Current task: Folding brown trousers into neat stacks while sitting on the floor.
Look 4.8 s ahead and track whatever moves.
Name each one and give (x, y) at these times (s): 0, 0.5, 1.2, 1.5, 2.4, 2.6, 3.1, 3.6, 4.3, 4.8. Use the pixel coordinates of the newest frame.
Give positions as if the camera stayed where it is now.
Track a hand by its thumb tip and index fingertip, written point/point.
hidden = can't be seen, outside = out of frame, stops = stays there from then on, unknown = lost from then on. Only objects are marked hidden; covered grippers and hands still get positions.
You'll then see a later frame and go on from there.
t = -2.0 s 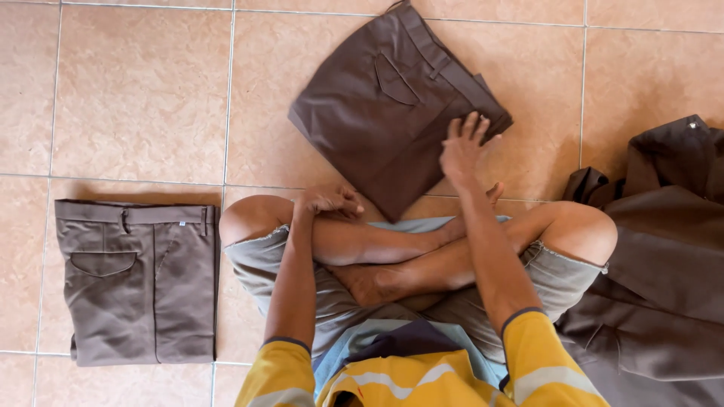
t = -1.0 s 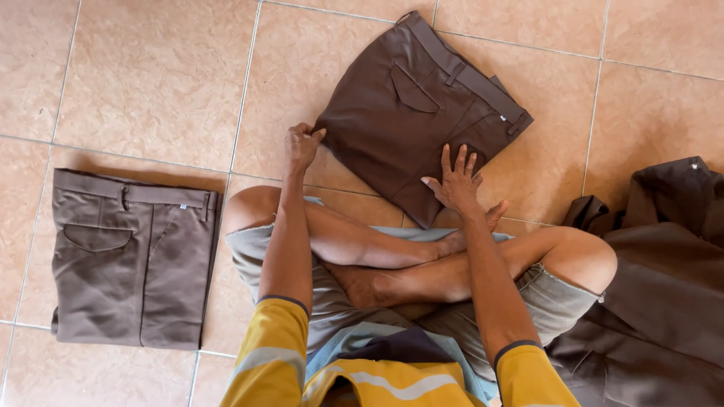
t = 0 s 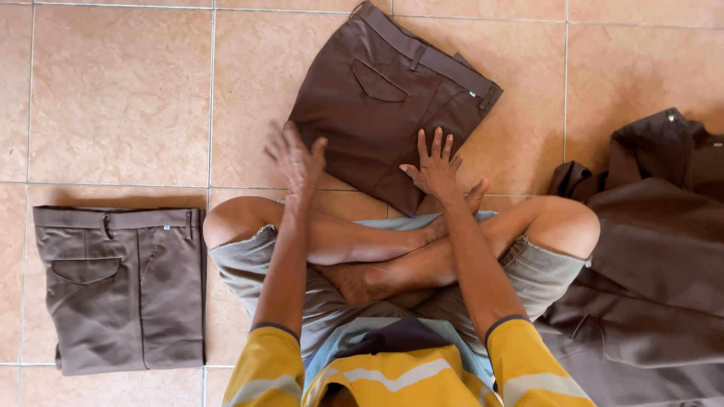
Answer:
brown trousers: (390, 107) (389, 108) (345, 97) (340, 98) (354, 120) (355, 121) (351, 124) (354, 128) (355, 121) (360, 120)
left hand: (318, 141)/(280, 125) (337, 157)/(305, 137) (288, 150)/(260, 132) (317, 146)/(288, 127) (334, 158)/(301, 134) (334, 159)/(300, 133) (316, 140)/(285, 115) (314, 142)/(284, 122) (316, 142)/(271, 125) (318, 140)/(289, 126)
right hand: (403, 167)/(423, 133) (398, 213)/(393, 212) (409, 165)/(412, 164) (404, 150)/(423, 139) (402, 165)/(435, 136) (385, 170)/(409, 144) (388, 165)/(408, 141) (415, 159)/(441, 149) (411, 140)/(442, 123) (411, 145)/(444, 130)

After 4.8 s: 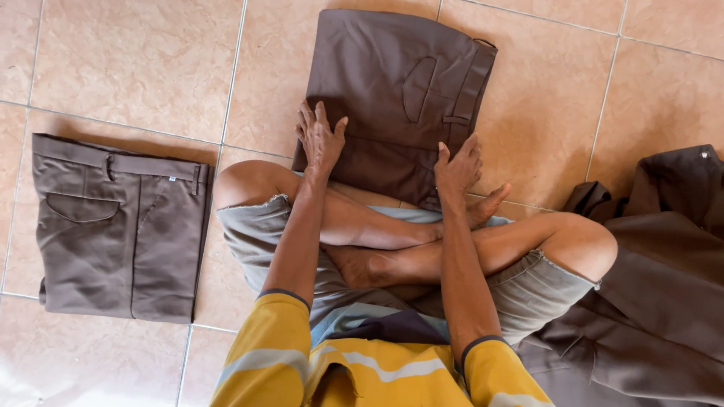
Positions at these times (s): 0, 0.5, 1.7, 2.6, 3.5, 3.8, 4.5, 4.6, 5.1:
brown trousers: (393, 107) (397, 109) (398, 110) (300, 127) (73, 297) (82, 285) (101, 258) stops
left hand: (347, 120)/(319, 101) (338, 123)/(304, 105) (333, 119)/(309, 118) (218, 146)/(214, 142) (104, 362)/(117, 368) (127, 345)/(131, 355) (166, 209)/(139, 204) (212, 176)/(178, 164) (609, 254)/(639, 195)
right hand: (439, 142)/(476, 132) (444, 144)/(474, 137) (453, 137)/(476, 141) (394, 95)/(395, 87) (115, 232)/(78, 209) (183, 231)/(149, 215) (293, 161)/(293, 131) (354, 164)/(361, 134) (614, 305)/(693, 323)

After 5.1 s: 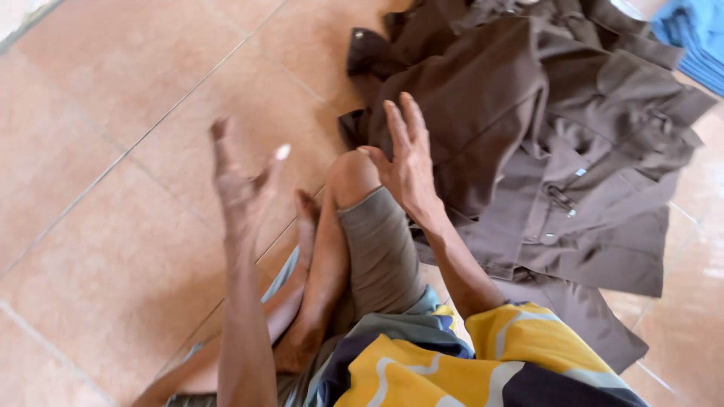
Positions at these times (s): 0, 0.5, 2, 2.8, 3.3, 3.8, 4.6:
brown trousers: (464, 107) (464, 107) (213, 179) (224, 231) (192, 248) (216, 228) (228, 253)
left hand: (283, 151)/(231, 117) (518, 131)/(469, 95) (165, 256)/(138, 256) (201, 290)/(196, 301) (213, 284)/(195, 287) (193, 295)/(185, 263) (231, 248)/(176, 251)
right hand: (363, 151)/(389, 107) (465, 181)/(548, 145) (224, 241)/(214, 214) (273, 190)/(274, 185) (218, 311)/(214, 278) (244, 366)/(227, 339) (278, 304)/(269, 288)

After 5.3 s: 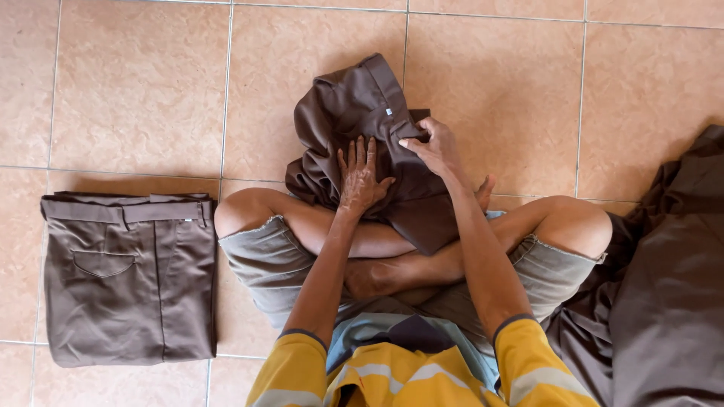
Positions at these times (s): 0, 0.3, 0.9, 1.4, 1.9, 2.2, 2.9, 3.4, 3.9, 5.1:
brown trousers: (368, 153) (368, 155) (362, 156) (371, 161) (371, 152) (364, 151) (351, 133) (362, 141) (366, 144) (341, 112)
left hand: (393, 182)/(371, 139) (395, 187)/(379, 148) (407, 184)/(395, 142) (314, 149)/(318, 150) (286, 149)/(292, 152) (278, 148)/(283, 148) (255, 133)/(256, 136) (398, 169)/(406, 152) (411, 168)/(412, 153) (265, 83)/(261, 79)
right hand: (403, 144)/(414, 127) (416, 149)/(419, 134) (410, 169)/(396, 160) (409, 159)/(412, 137) (433, 200)/(449, 180) (432, 193)/(454, 179) (431, 177)/(440, 141) (422, 190)/(433, 128) (421, 176)/(427, 140) (333, 186)/(331, 181)

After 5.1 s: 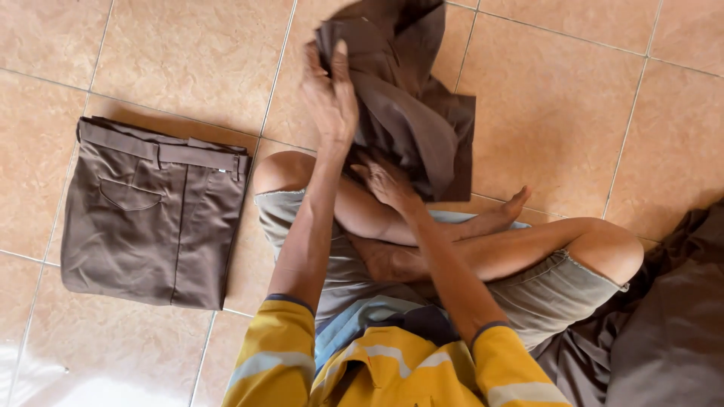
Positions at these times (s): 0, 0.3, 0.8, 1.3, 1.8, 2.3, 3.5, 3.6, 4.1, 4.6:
brown trousers: (396, 96) (406, 81) (430, 98) (436, 105) (422, 110) (422, 108) (422, 117) (422, 116) (423, 115) (426, 109)
left hand: (341, 49)/(336, 44) (299, 84)/(290, 83) (290, 106)/(277, 108) (279, 102)/(266, 101) (267, 100)/(258, 107) (266, 92)/(257, 102) (275, 93)/(265, 98) (274, 93)/(265, 98) (283, 90)/(281, 98) (272, 87)/(284, 87)
right hand: (364, 170)/(362, 165) (471, 153)/(482, 145) (510, 177)/(515, 173) (490, 126)/(492, 108) (494, 162)/(490, 158) (508, 133)/(506, 115) (508, 190)/(509, 184) (504, 180)/(507, 172) (517, 133)/(518, 125) (453, 127)/(454, 117)

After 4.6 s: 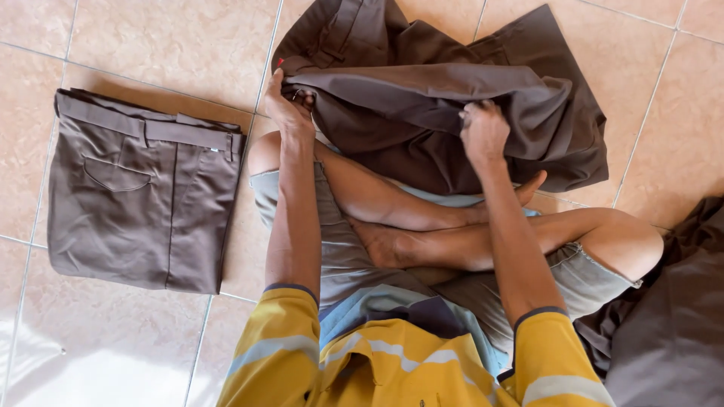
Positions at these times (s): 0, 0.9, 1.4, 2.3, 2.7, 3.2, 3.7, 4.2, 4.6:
brown trousers: (439, 96) (446, 106) (447, 106) (440, 109) (452, 91) (454, 89) (464, 89) (470, 82) (475, 81)
right hand: (466, 115)/(468, 105) (509, 122)/(514, 98) (537, 138)/(536, 139) (466, 187)/(465, 176) (554, 139)/(553, 122) (516, 145)/(531, 128) (521, 133)/(515, 128) (536, 103)/(531, 102) (528, 93)/(522, 93)

